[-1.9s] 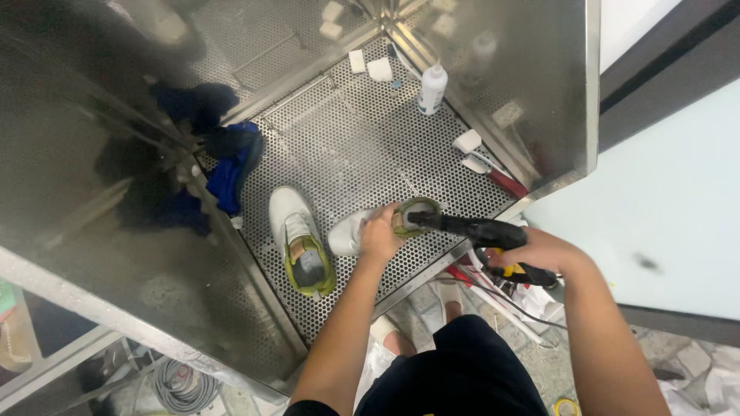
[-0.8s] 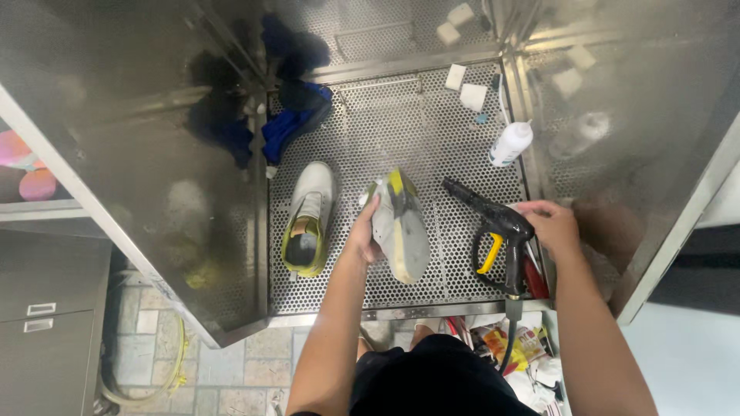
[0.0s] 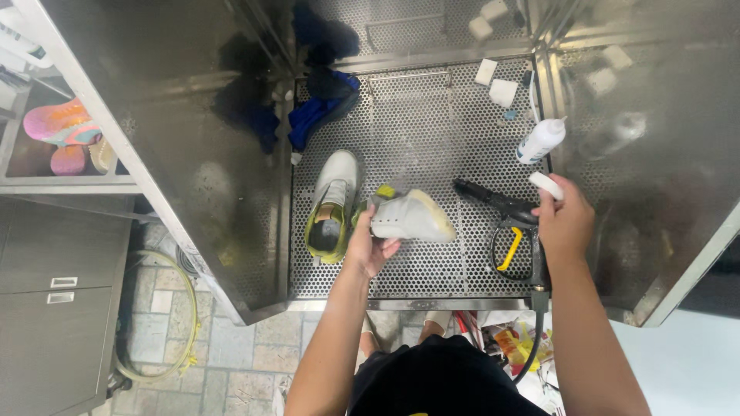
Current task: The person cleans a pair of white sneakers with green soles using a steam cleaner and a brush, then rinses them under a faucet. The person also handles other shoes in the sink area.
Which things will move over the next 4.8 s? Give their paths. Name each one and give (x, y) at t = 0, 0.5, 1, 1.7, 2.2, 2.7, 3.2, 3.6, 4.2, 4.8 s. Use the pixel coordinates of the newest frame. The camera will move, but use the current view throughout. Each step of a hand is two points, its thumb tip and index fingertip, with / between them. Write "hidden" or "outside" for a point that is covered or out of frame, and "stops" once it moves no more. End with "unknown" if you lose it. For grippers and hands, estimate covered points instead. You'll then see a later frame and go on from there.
white sneaker with green trim: (407, 216) (404, 213) (396, 222) (389, 217) (394, 222) (396, 226) (396, 224) (398, 229) (400, 237) (398, 248)
white sponge block: (546, 185) (471, 216) (443, 226) (429, 237) (419, 241) (402, 258) (410, 246) (424, 252) (453, 234) (470, 250)
left hand: (370, 207)/(392, 215) (368, 220)/(389, 232) (402, 251)/(373, 238) (387, 233)/(365, 214) (393, 239)/(372, 217) (392, 240)/(375, 219) (391, 242)/(374, 219) (391, 247)/(377, 224) (389, 251)/(380, 227) (375, 263)/(371, 238)
right hand: (542, 193)/(550, 180) (455, 215)/(466, 207) (438, 235)/(441, 218) (419, 241)/(421, 225) (406, 245)/(411, 233) (394, 258)/(397, 249) (401, 252)/(401, 243) (413, 251)/(413, 240) (438, 230)/(444, 219) (477, 249)/(475, 237)

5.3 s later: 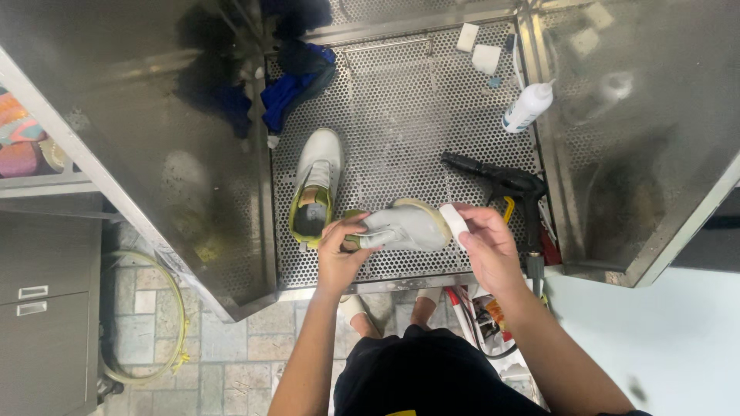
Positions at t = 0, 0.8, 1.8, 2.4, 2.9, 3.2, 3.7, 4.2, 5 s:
white sneaker with green trim: (395, 228) (388, 231) (385, 246) (382, 229) (385, 204) (392, 205) (411, 210) (430, 113) (413, 134)
white sneaker with green trim: (317, 187) (317, 187) (317, 187) (317, 187) (317, 187) (317, 187) (317, 187) (305, 186) (300, 195)
black spray gun with yellow trigger: (505, 179) (505, 179) (505, 179) (505, 179) (505, 179) (505, 179) (505, 179) (505, 179) (489, 196)
white sponge block: (454, 222) (437, 234) (447, 212) (448, 220) (449, 227) (449, 231) (448, 237) (443, 239) (443, 239)
left hand: (378, 248)/(365, 232) (428, 260)/(417, 200) (421, 285)/(434, 240) (348, 290)/(333, 259) (335, 245)/(311, 219) (338, 240)/(322, 219) (358, 244)/(346, 224) (318, 238)/(297, 235) (318, 237)/(299, 224)
right hand: (464, 236)/(465, 216) (432, 253)/(435, 236) (439, 214)/(439, 203) (438, 201)/(417, 206) (437, 208)/(441, 199) (439, 220)/(444, 176) (442, 224)/(453, 171) (444, 143)/(475, 100) (505, 241)/(522, 228)

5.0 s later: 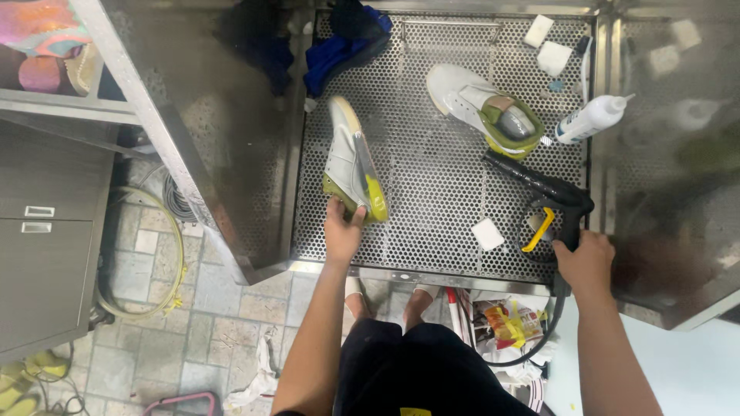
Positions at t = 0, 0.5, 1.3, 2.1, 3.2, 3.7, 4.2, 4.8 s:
black spray gun with yellow trigger: (550, 191) (473, 267) (412, 306) (386, 297) (402, 291) (396, 286) (396, 286) (406, 287)
left hand: (362, 208)/(345, 192) (357, 204)/(359, 190) (366, 209)/(369, 196) (376, 213)/(379, 205) (379, 213)/(380, 205) (379, 213)/(381, 206) (380, 214)/(381, 207) (383, 213)/(383, 201)
right hand: (555, 241)/(576, 231) (495, 305)/(485, 299) (413, 343)/(419, 339) (387, 337)/(401, 310) (401, 332)/(413, 312) (395, 327)/(409, 305) (396, 323)/(412, 301) (403, 327)/(417, 314)

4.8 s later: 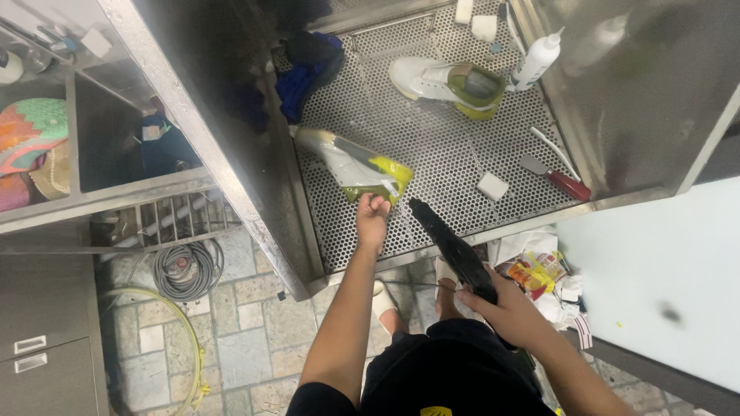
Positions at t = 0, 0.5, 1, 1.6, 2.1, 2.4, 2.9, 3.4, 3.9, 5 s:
white sneaker with green trim: (356, 165) (353, 177) (356, 165) (360, 165) (360, 167) (371, 170) (370, 163) (373, 166) (371, 170) (372, 173)
black spray gun with yellow trigger: (460, 254) (452, 265) (447, 261) (442, 258) (448, 254) (467, 258) (480, 255) (483, 239) (489, 227) (484, 233)
left hand: (387, 206)/(383, 194) (359, 207)/(336, 201) (366, 197)/(341, 179) (364, 199)/(347, 179) (364, 198)/(343, 180) (393, 213)/(371, 194) (369, 191)/(359, 160) (378, 198)/(365, 167) (373, 203)/(360, 173) (374, 207)/(361, 176)
right hand: (462, 297)/(467, 283) (457, 310)/(466, 287) (455, 305)/(458, 278) (455, 302)/(459, 278) (457, 299)/(460, 277) (469, 298)/(478, 290) (477, 293)/(482, 294) (480, 272)/(483, 282) (485, 262)/(490, 275) (481, 266)/(486, 277)

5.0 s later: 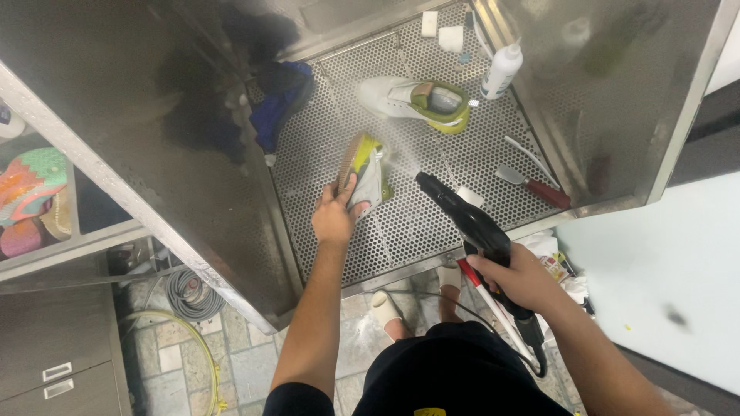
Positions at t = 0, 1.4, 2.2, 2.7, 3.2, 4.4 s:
white sneaker with green trim: (364, 173) (364, 172) (366, 170) (354, 186) (370, 189) (353, 180)
black spray gun with yellow trigger: (475, 225) (461, 230) (462, 243) (471, 230) (455, 244) (477, 228)
left hand: (369, 207)/(354, 177) (369, 206)/(354, 176) (371, 206)/(357, 174) (347, 200)/(340, 192) (356, 176)/(354, 169) (362, 177)/(373, 169)
right hand: (473, 259)/(480, 270) (459, 264)/(473, 276) (459, 275)/(473, 283) (468, 270)/(473, 269) (457, 284)/(470, 284) (475, 270)/(482, 272)

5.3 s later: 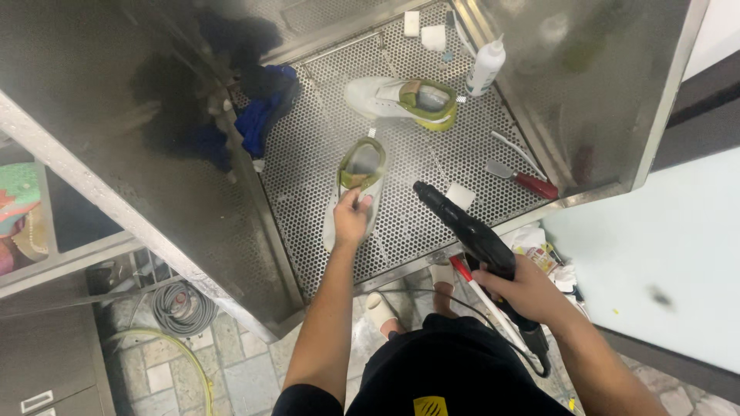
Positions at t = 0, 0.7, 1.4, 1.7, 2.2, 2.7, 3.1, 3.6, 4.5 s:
white sneaker with green trim: (356, 192) (357, 193) (364, 194) (387, 195) (391, 194) (386, 194) stops
black spray gun with yellow trigger: (478, 236) (475, 232) (457, 221) (449, 223) (448, 220) (431, 217) (427, 212) (427, 209) (428, 203)
left hand: (370, 199)/(365, 190) (372, 200)/(367, 187) (380, 203)/(375, 188) (400, 223)/(394, 198) (427, 226)/(415, 200) (423, 228)/(411, 205) (421, 228)/(408, 200) stops
right hand: (476, 276)/(482, 278) (474, 272)/(481, 279) (452, 263)/(459, 269) (448, 265)/(460, 272) (446, 260)/(457, 267) (430, 255)/(444, 266) (427, 250)/(443, 262) (427, 246)/(440, 256) (427, 243)/(437, 250)

